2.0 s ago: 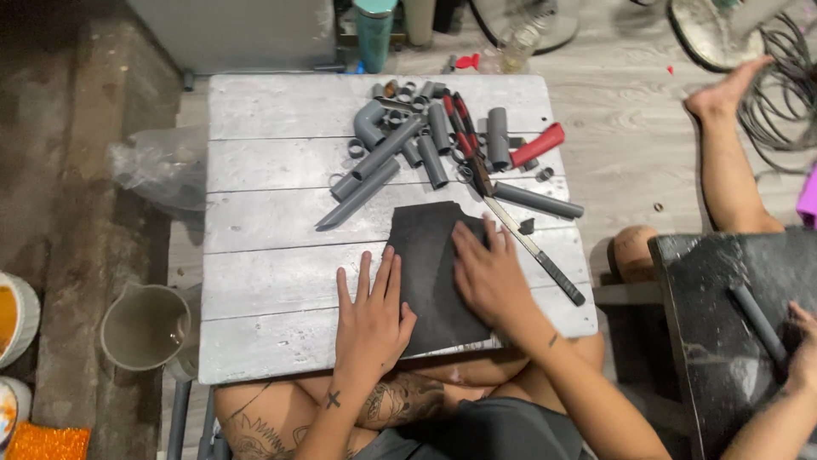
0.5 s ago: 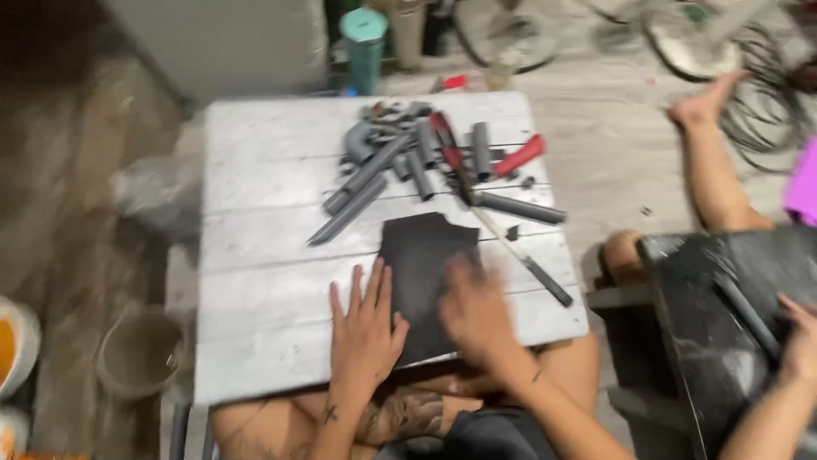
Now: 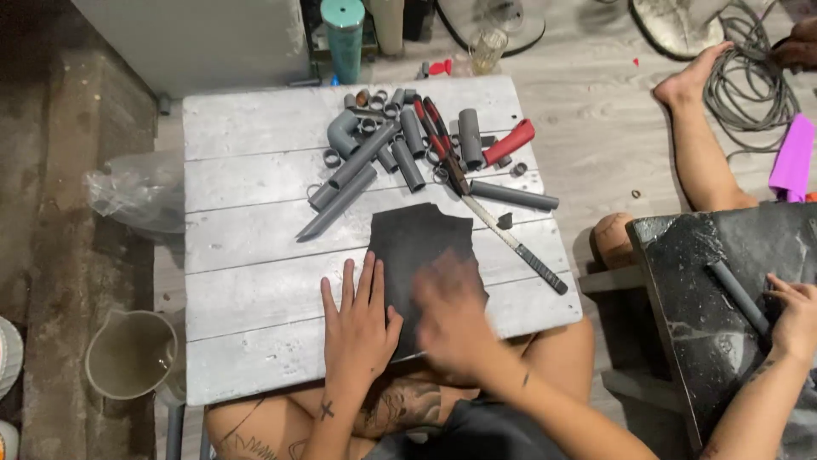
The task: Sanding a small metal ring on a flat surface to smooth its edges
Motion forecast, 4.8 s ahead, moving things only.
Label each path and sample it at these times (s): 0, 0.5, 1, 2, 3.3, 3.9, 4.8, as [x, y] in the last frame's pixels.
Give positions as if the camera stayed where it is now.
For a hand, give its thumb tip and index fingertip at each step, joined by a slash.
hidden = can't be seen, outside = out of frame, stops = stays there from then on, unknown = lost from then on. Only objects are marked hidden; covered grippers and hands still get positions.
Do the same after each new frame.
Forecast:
right hand: [433, 307]/[427, 267] [428, 322]/[416, 276] [439, 309]/[423, 267] [431, 285]/[432, 251] [424, 289]/[422, 243] [423, 299]/[415, 258] [410, 281]/[410, 244]

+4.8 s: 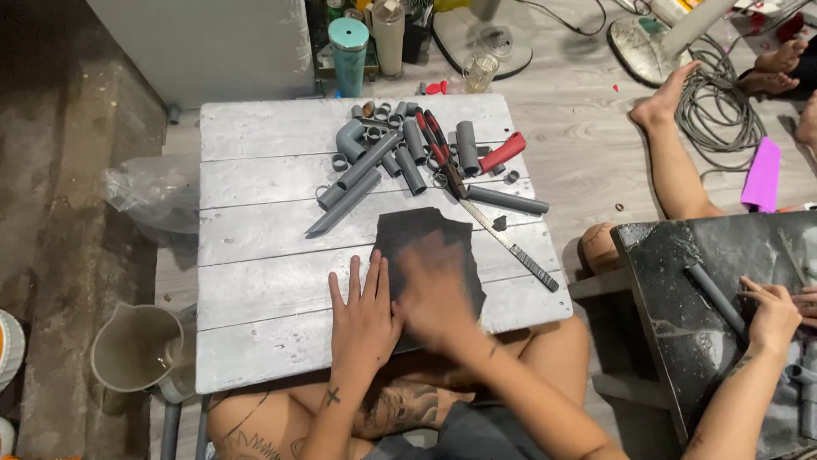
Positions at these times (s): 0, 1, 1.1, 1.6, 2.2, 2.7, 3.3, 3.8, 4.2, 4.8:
black sandpaper sheet: [423, 279] [425, 273] [424, 275] [419, 278] [415, 277] [410, 273] [427, 242] [423, 245] stops
left hand: [388, 307]/[383, 260] [398, 305]/[383, 261] [395, 303]/[383, 261] [386, 269]/[377, 249] [397, 216]/[396, 206] [402, 218]/[402, 202] [411, 181]/[410, 165] [410, 183]/[409, 177] [405, 183]/[405, 173] [405, 181]/[397, 171]
right hand: [412, 280]/[413, 245] [388, 279]/[389, 242] [396, 269]/[398, 232] [428, 211]/[420, 206] [439, 198]/[439, 195] [420, 189]/[426, 184] [416, 181]/[420, 168] [413, 189]/[417, 158] [416, 190]/[420, 156] [411, 185]/[414, 177]

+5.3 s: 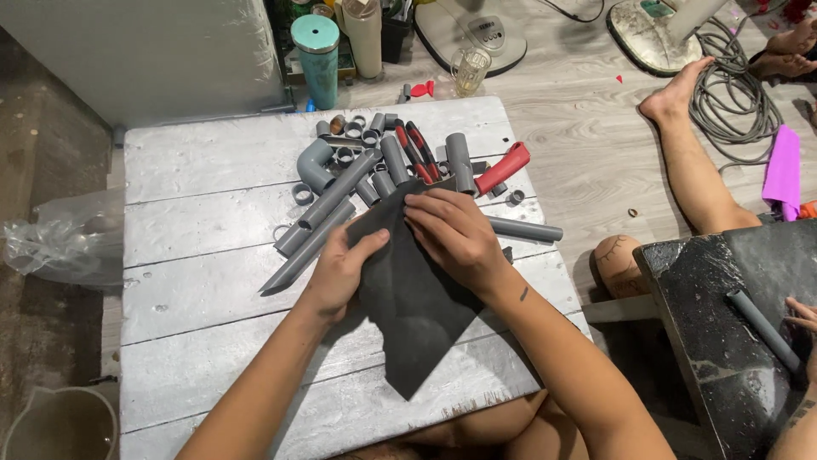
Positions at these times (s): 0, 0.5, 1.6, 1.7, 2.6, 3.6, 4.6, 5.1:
black sandpaper sheet: [421, 286] [423, 278] [422, 286] [419, 285] [420, 284] [434, 288] stops
left hand: [391, 232]/[399, 220] [386, 225]/[392, 235] [382, 227]/[386, 220] [382, 226]/[386, 220] [381, 234]/[389, 234] [395, 237]/[399, 192] stops
right hand: [410, 217]/[401, 212] [404, 225]/[394, 219] [416, 232]/[404, 215] [409, 236]/[397, 221] [408, 229]/[398, 225] [408, 210]/[402, 202] [409, 220]/[395, 211] [407, 224]/[393, 215]

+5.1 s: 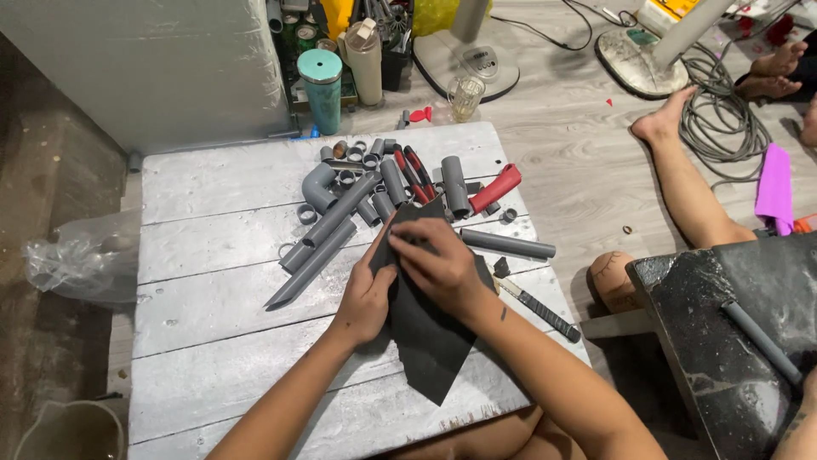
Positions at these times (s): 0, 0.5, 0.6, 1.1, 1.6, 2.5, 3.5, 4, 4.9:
black sandpaper sheet: [433, 300] [429, 301] [429, 299] [418, 299] [415, 304] [414, 312] stops
left hand: [387, 256]/[396, 212] [390, 256]/[397, 216] [389, 253]/[399, 219] [380, 252]/[395, 235] [380, 257]/[387, 256] [376, 260]/[382, 265] [375, 256]/[373, 255] [367, 250]/[365, 248] [361, 245]/[359, 245]
right hand: [404, 239]/[391, 231] [401, 244]/[390, 235] [403, 239]/[391, 229] [404, 236]/[392, 229] [403, 241]/[391, 234] [400, 245]/[389, 241] [412, 231]/[400, 219] [403, 236]/[386, 227] [373, 283]/[365, 225]

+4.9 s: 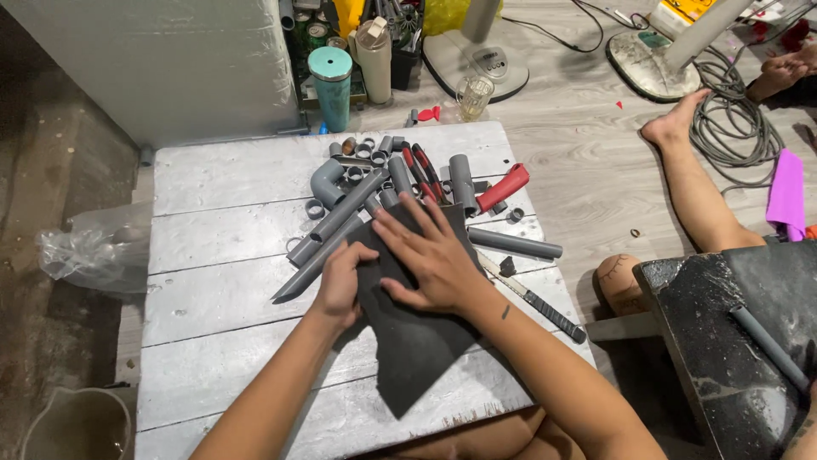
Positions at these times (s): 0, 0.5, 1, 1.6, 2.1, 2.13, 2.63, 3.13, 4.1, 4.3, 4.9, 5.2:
black sandpaper sheet: [416, 307] [419, 310] [418, 313] [410, 286] [411, 297] [412, 301] [405, 320] [405, 344] outside outside [402, 409] [391, 396]
left hand: [369, 243]/[367, 243] [363, 248]/[359, 250] [367, 254]/[363, 253] [352, 260]/[354, 248] [361, 259]/[359, 248] [363, 263]/[363, 250] [378, 264]/[400, 223] [398, 274]/[391, 252] outside/[555, 381] [371, 343]/[376, 290] [394, 389]/[384, 325] [394, 388]/[380, 324]
right hand: [381, 280]/[375, 222] [380, 283]/[371, 227] [378, 281]/[372, 225] [376, 297]/[374, 225] [381, 281]/[373, 229] [381, 278]/[370, 231] [403, 253]/[390, 251] [441, 319]/[430, 319] [621, 324]/[604, 335] [700, 385]/[675, 306] [429, 394]/[424, 358] [438, 403]/[432, 366]

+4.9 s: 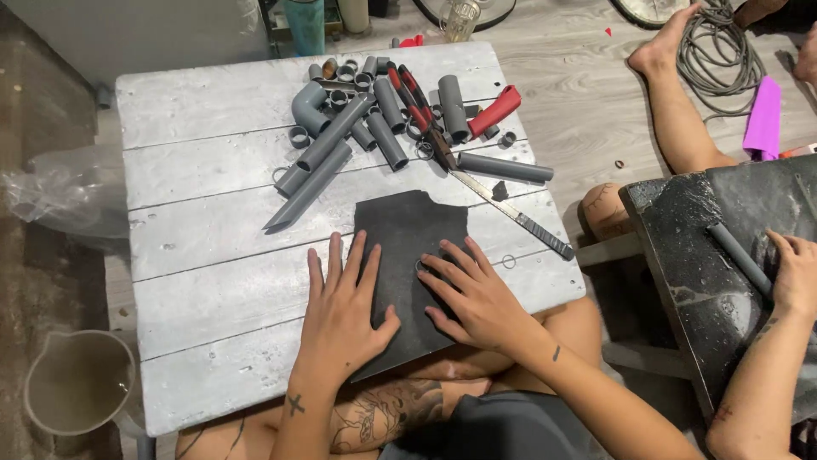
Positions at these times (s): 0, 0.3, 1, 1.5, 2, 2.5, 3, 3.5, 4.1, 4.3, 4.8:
black sandpaper sheet: [410, 280] [396, 275] [406, 270] [417, 271] [396, 273] [393, 267] [402, 272] [399, 271] [426, 285] [416, 282] [415, 283]
small thin gray ring: [508, 262] [508, 262] [514, 262] [518, 262] [436, 292] [433, 297] [433, 297] [409, 295] [428, 281] [435, 276] [443, 285]
small thin gray ring: [421, 266] [428, 273] [403, 234] stops
left hand: [392, 305]/[379, 244] [392, 305]/[374, 245] [388, 308]/[375, 248] [391, 308]/[379, 247] [389, 306]/[378, 249] [387, 306]/[378, 249] [388, 306]/[379, 249] [389, 307]/[379, 249] [384, 306]/[378, 250] [377, 303]/[370, 247] [372, 301]/[366, 245]
right hand: [426, 307]/[420, 274] [436, 314]/[428, 281] [471, 254]/[463, 222] [509, 268]/[510, 256] [445, 297]/[444, 295] [459, 315]/[456, 302] [450, 323]/[440, 305] [424, 321]/[415, 301] [429, 314]/[419, 289] [444, 308]/[436, 282] [447, 320]/[442, 292]

